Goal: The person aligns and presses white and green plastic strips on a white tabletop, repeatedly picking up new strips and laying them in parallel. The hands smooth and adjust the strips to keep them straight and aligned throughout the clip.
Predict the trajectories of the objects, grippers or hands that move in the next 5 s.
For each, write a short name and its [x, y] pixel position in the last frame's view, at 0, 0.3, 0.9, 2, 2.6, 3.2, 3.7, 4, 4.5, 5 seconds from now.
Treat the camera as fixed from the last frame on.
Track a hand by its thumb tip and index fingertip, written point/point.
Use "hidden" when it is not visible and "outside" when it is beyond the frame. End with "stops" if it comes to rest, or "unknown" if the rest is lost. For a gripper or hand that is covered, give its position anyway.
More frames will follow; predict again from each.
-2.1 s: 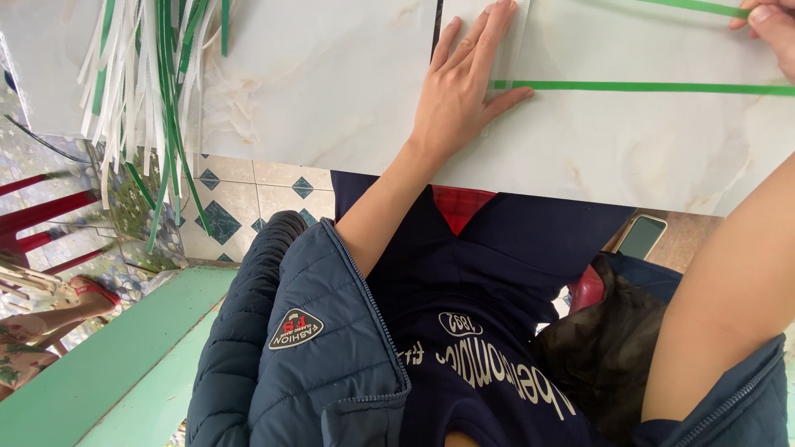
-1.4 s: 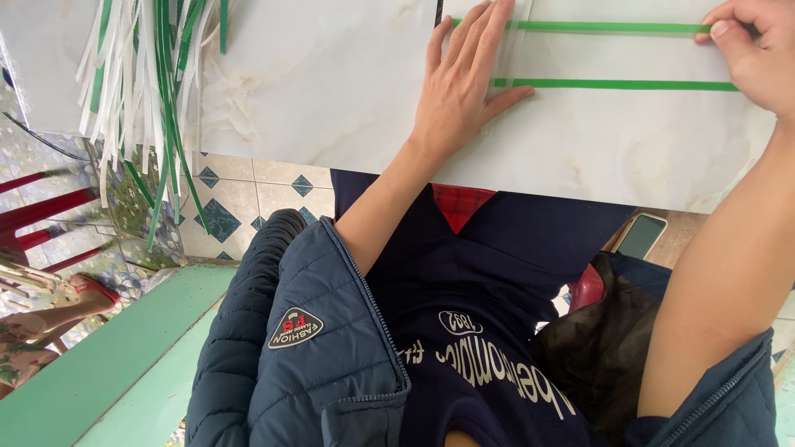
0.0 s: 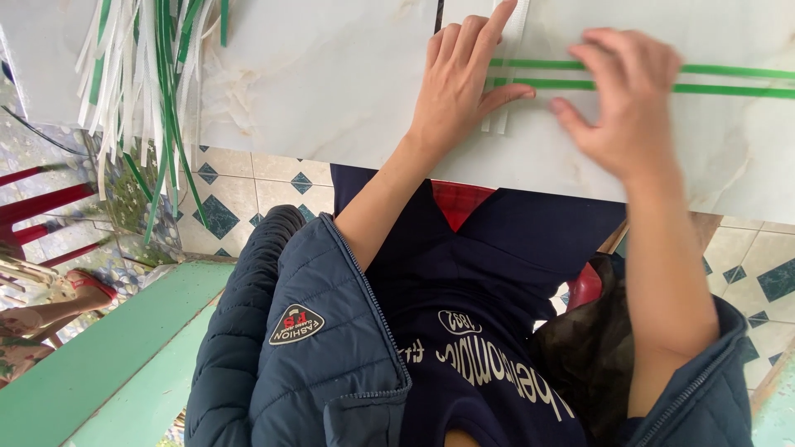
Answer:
green plastic strip: [689, 68] [669, 74] [664, 76] [663, 78] [665, 74] [663, 70] stops
green plastic strip: [686, 88] [686, 88] [664, 91] [663, 89] [664, 90] [663, 88] stops
translucent white plastic strip: [496, 68] [496, 68] [496, 68] [496, 68] [496, 68] [496, 68] [496, 68] [491, 50] [498, 54] [501, 53]
left hand: [541, 90]/[510, 5] [480, 57]/[486, 5] [477, 78]/[485, 21] [451, 63]/[455, 36] [464, 81]/[468, 43] [460, 79]/[476, 45] [481, 82]/[474, 32] [507, 100]/[493, 27] [503, 100]/[500, 38] [503, 102]/[501, 46]
right hand: [552, 98]/[574, 52] [538, 85]/[549, 58] [541, 81]/[547, 60] [544, 84]/[565, 62] [546, 80]/[547, 80] [541, 75]/[541, 77] [530, 89]/[557, 41] [501, 99]/[543, 28] [490, 105]/[529, 34] [489, 105]/[527, 34]

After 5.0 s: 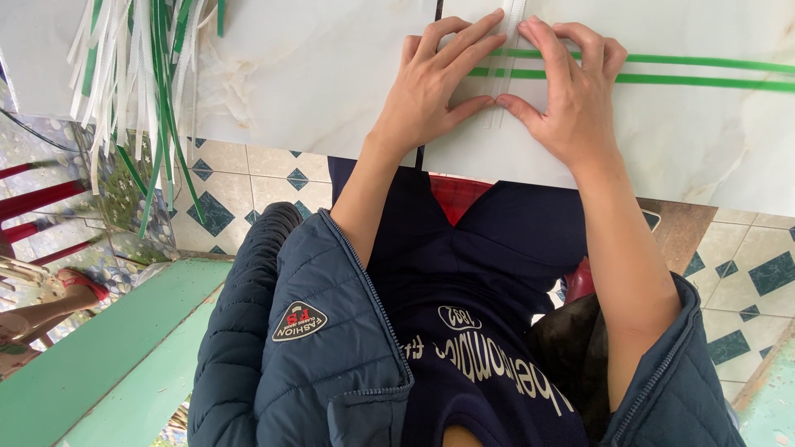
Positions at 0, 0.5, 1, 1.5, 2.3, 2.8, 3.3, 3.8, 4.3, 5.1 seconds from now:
left hand: [504, 93]/[503, 36] [504, 95]/[502, 46] [501, 92]/[510, 54] [501, 89]/[510, 47] [503, 91]/[514, 39] [503, 91]/[512, 44] [504, 100]/[501, 27] [465, 71]/[481, 11] stops
right hand: [490, 96]/[530, 23] [490, 97]/[528, 27] [487, 96]/[525, 29] [491, 94]/[525, 29] [492, 92]/[525, 30] [491, 92]/[526, 29] [504, 85]/[537, 20] [528, 74]/[549, 21] [527, 71]/[550, 23] [528, 67]/[553, 19]

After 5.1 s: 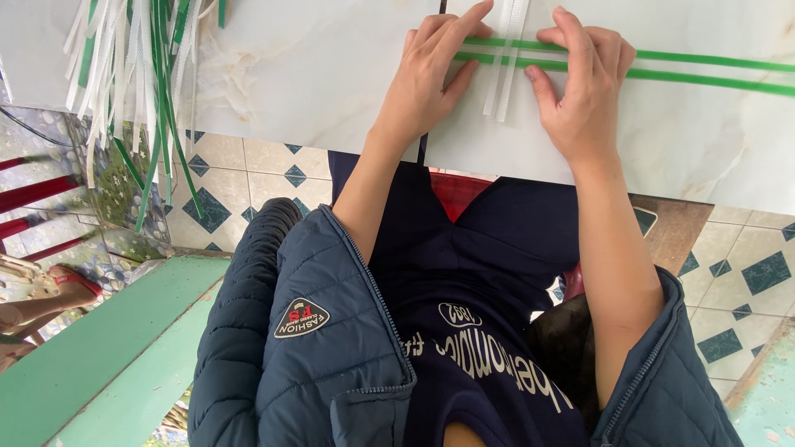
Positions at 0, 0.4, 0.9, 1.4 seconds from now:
left hand: [468, 62]/[487, 9] [471, 63]/[485, 6] [462, 67]/[481, 2] [445, 76]/[475, 2]

